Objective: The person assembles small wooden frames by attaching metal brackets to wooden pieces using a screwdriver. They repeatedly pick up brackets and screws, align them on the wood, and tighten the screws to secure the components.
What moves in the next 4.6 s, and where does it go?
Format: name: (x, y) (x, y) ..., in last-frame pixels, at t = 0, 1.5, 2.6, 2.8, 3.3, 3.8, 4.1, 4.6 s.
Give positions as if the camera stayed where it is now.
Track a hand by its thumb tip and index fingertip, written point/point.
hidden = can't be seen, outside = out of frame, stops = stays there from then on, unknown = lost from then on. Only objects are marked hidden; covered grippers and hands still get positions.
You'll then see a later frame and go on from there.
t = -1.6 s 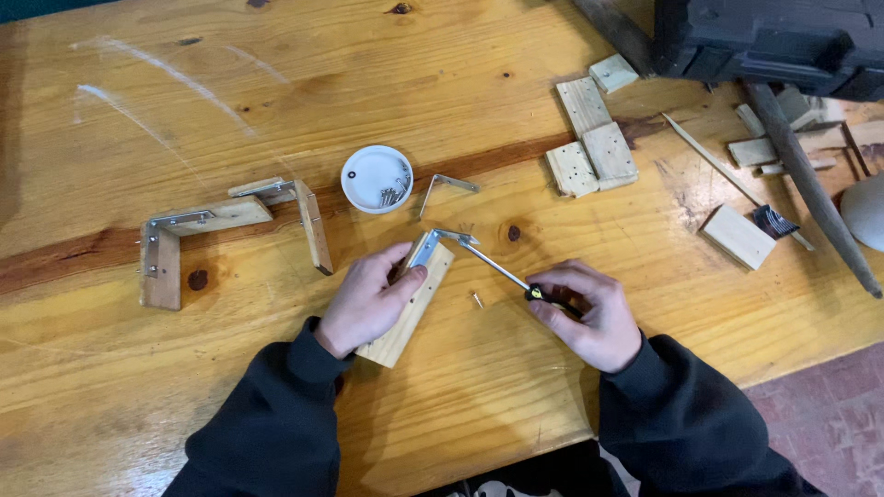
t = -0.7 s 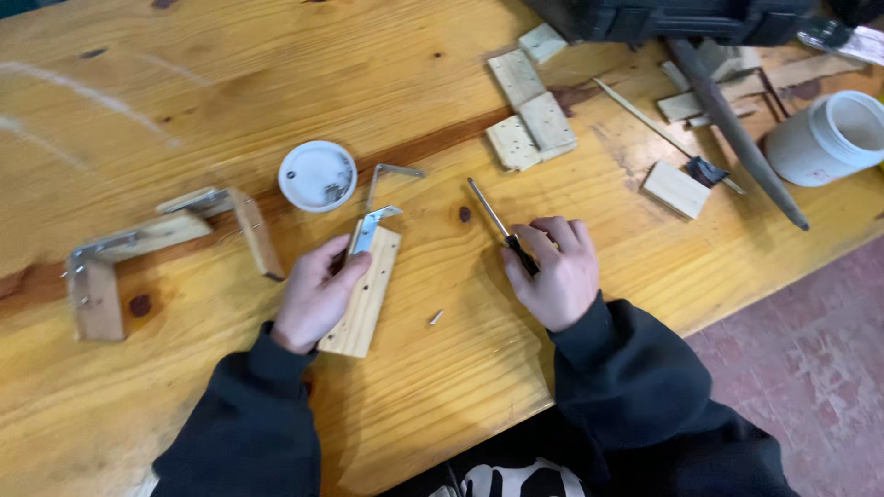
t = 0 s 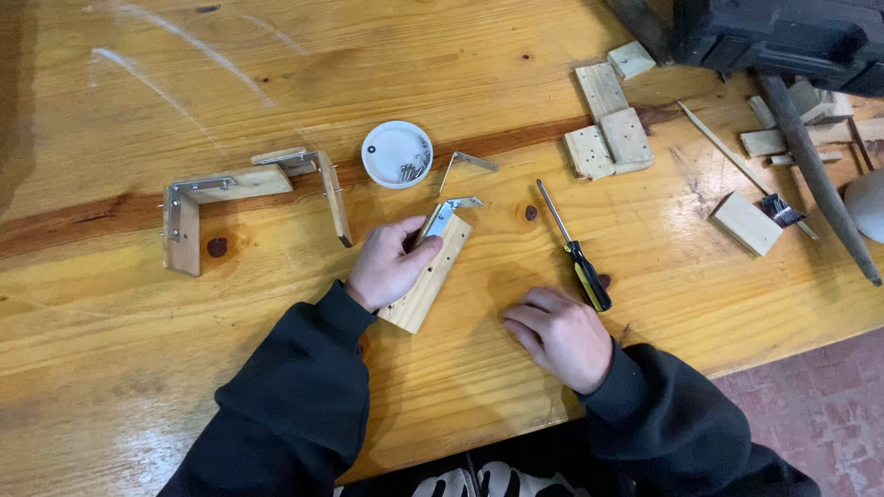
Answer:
black and yellow screwdriver: (573, 250) hidden (569, 247) (572, 248) (533, 282) (518, 281) stops
long wooden board with holes: (424, 273) (426, 270) (440, 275) (439, 272) (429, 261) (425, 248) (427, 249) (432, 245)
metal L-bracket: (447, 204) (451, 214) (473, 216) (472, 213) (463, 204) (462, 203) (463, 204) (469, 203)
left hand: (438, 242)/(440, 227) (438, 250)/(431, 248) (452, 261)/(456, 221) (446, 255)/(454, 214) (434, 248)/(432, 220) (435, 247)/(432, 226) (435, 250)/(432, 229) (432, 253)/(444, 222)
right hand: (506, 319)/(505, 316) (424, 157)/(423, 156) (549, 292)/(573, 239) (563, 284)/(577, 239) (533, 300)/(528, 268) (523, 295)/(514, 280) (522, 295)/(510, 283) (524, 292)/(526, 315)

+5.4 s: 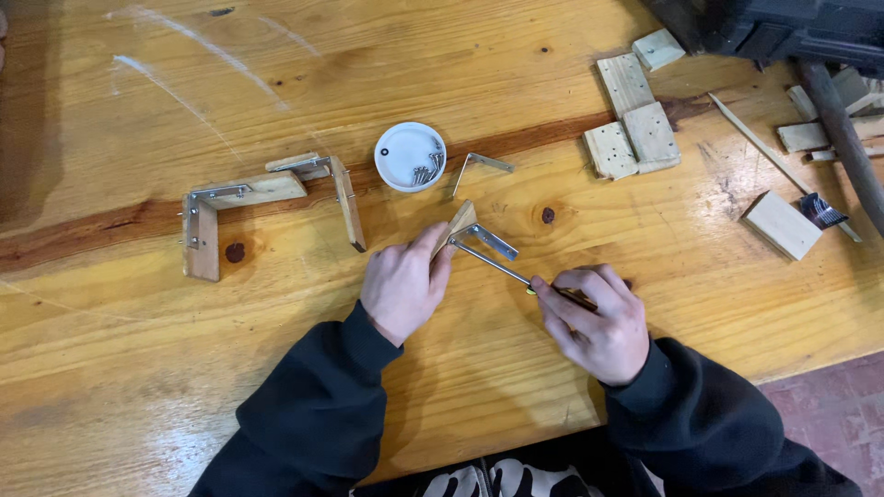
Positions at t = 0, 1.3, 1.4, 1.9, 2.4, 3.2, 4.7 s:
right hand: (547, 295)/(534, 286) (540, 300)/(538, 288) (539, 299)/(542, 279) (545, 296)/(543, 287) (547, 300)/(541, 286) (549, 295)/(546, 299) (534, 307)/(543, 285)

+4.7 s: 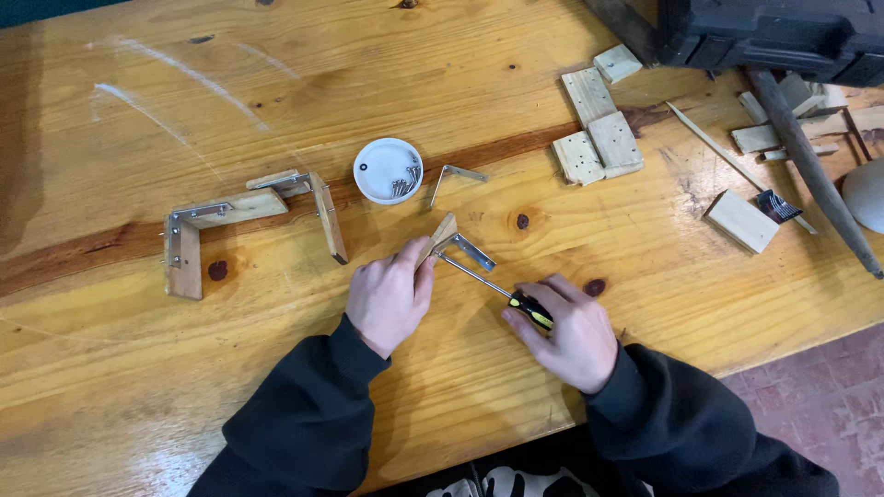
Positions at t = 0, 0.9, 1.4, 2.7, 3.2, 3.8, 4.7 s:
black and yellow screwdriver: (515, 298) (518, 298) (520, 299) (518, 298) (518, 298) (518, 300) (565, 285)
right hand: (514, 309)/(522, 288) (517, 311)/(517, 290) (521, 309)/(521, 293) (521, 304)/(527, 313) (520, 305)/(523, 299) (514, 310)/(523, 293) (556, 297)/(570, 291)

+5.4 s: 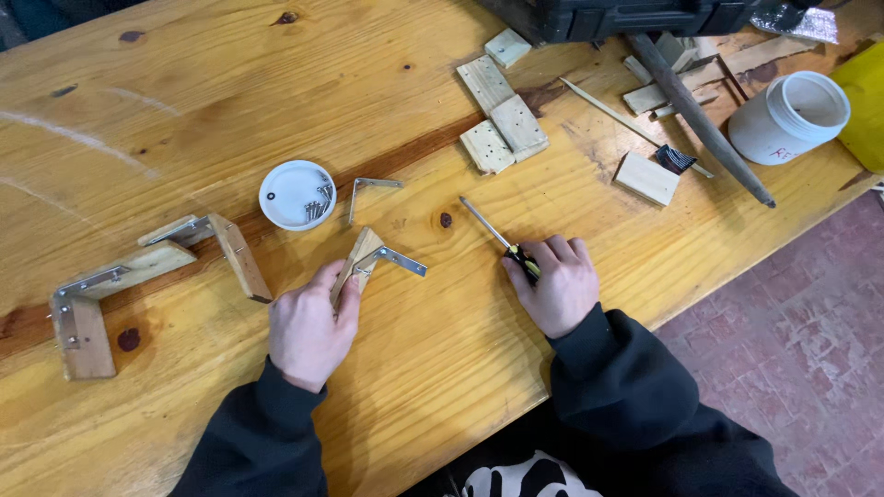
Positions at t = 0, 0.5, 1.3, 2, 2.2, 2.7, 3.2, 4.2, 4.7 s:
long wooden board with holes: (345, 276) (357, 279) (372, 298) (374, 295) (376, 295) (363, 302) (369, 297) stops
metal L-bracket: (381, 251) (398, 258) (376, 274) (422, 309) (422, 309) (422, 309) (394, 232) (361, 184) (360, 182)
small silver screw: (360, 271) (368, 276) (330, 237) (300, 205) hidden hidden hidden hidden hidden
left hand: (350, 282)/(346, 269) (358, 284)/(353, 270) (365, 282)/(362, 270) (364, 286)/(353, 275) (365, 285)/(355, 274) (383, 295)/(392, 270) (383, 260)/(383, 255) (347, 220)/(339, 217) (387, 271)/(354, 251)
right hand: (507, 261)/(521, 252) (407, 298)/(404, 280) (390, 286)/(393, 289) (304, 201)/(300, 200) (306, 207)/(300, 205) (375, 247)/(363, 231) (433, 289)/(427, 261) (400, 197)/(397, 191) (404, 229)/(399, 208)

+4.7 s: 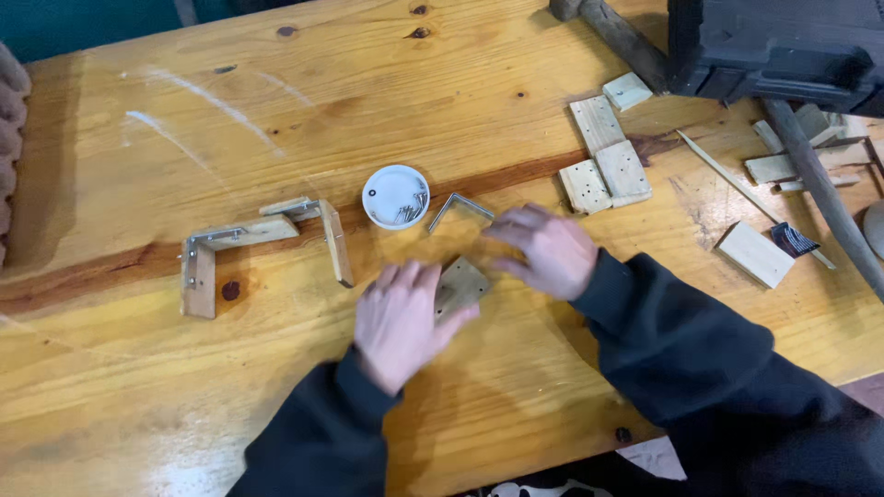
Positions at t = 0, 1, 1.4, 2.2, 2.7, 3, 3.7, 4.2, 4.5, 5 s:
long wooden board with holes: (442, 306) (547, 193) (514, 150) (566, 168) (569, 163) (569, 160) stops
left hand: (467, 291)/(439, 263) (526, 183)/(498, 145) (498, 130)/(487, 94) (559, 169)/(543, 129) (551, 177)/(553, 147) (554, 181)/(548, 141) (557, 165)/(554, 128) (495, 272)/(494, 246) (430, 269)/(428, 253) (439, 229)/(431, 233)
right hand: (488, 252)/(488, 231) (561, 249)/(591, 202) (588, 223)/(577, 170) (586, 227)/(577, 172) (581, 224)/(573, 179) (581, 220)/(575, 179) (626, 253)/(626, 175) (598, 245)/(576, 246) (503, 267)/(506, 248) (498, 212)/(498, 205)

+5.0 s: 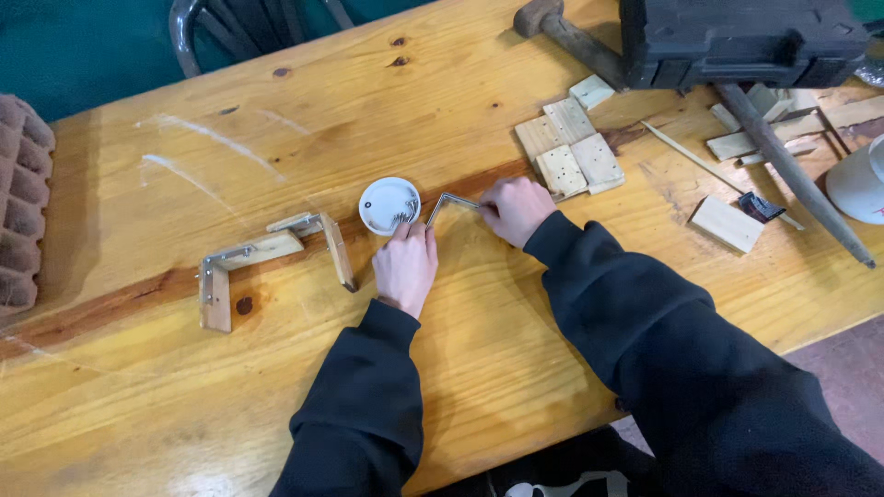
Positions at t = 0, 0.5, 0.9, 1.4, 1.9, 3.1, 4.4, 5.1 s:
black and yellow screwdriver: (579, 278) (579, 278) (579, 278) (579, 278) (579, 278) (579, 278) (529, 309) (508, 308)
small wooden corner assembly with bracket: (323, 225) (323, 225) (323, 225) (323, 225) (327, 225) (460, 256) (455, 255) (447, 256)
left hand: (430, 231)/(423, 235) (448, 240)/(431, 240) (412, 346)/(396, 336) (394, 348)/(371, 325) (370, 332)/(343, 308) (450, 269)/(446, 251) (433, 267)/(431, 258) (432, 270)/(428, 260)
right hand: (484, 211)/(484, 205) (492, 226)/(489, 221) (458, 337)/(455, 308) (455, 333)/(458, 294) (330, 257)/(333, 211) (494, 281)/(490, 260) (533, 322)/(529, 299) (509, 321)/(510, 305)

